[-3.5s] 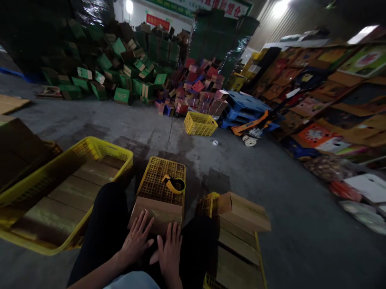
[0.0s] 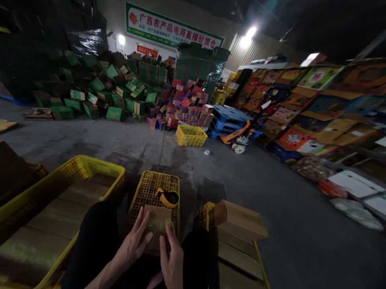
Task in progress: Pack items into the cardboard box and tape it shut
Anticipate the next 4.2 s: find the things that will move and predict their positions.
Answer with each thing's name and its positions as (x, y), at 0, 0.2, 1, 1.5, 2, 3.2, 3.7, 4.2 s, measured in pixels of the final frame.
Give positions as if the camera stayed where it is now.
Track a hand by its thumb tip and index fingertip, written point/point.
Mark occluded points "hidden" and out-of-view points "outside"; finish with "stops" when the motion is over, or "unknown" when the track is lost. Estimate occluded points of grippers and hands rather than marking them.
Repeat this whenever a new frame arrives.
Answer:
left hand: (149, 232)/(149, 211) (152, 239)/(151, 216) (154, 238)/(161, 221) (154, 236)/(161, 222) (153, 239)/(157, 231) (156, 232)/(160, 218) (154, 233)/(159, 218) (143, 232)/(147, 216)
right hand: (162, 238)/(166, 223) (165, 241)/(169, 224) (161, 229)/(163, 214) (156, 241)/(160, 222) (155, 247)/(157, 227) (168, 228)/(170, 216) (168, 220)/(164, 219) unknown

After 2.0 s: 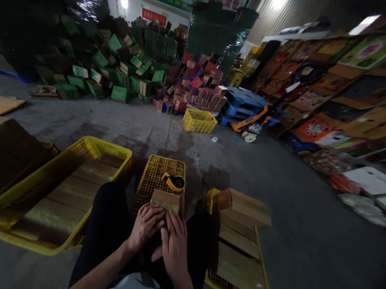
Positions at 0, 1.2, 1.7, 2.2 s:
left hand: (162, 222)/(165, 214) (164, 216)/(168, 203) (163, 216)/(168, 203) (152, 215)/(156, 200)
right hand: (164, 229)/(166, 212) (176, 213)/(179, 201) (176, 206)/(172, 204) unknown

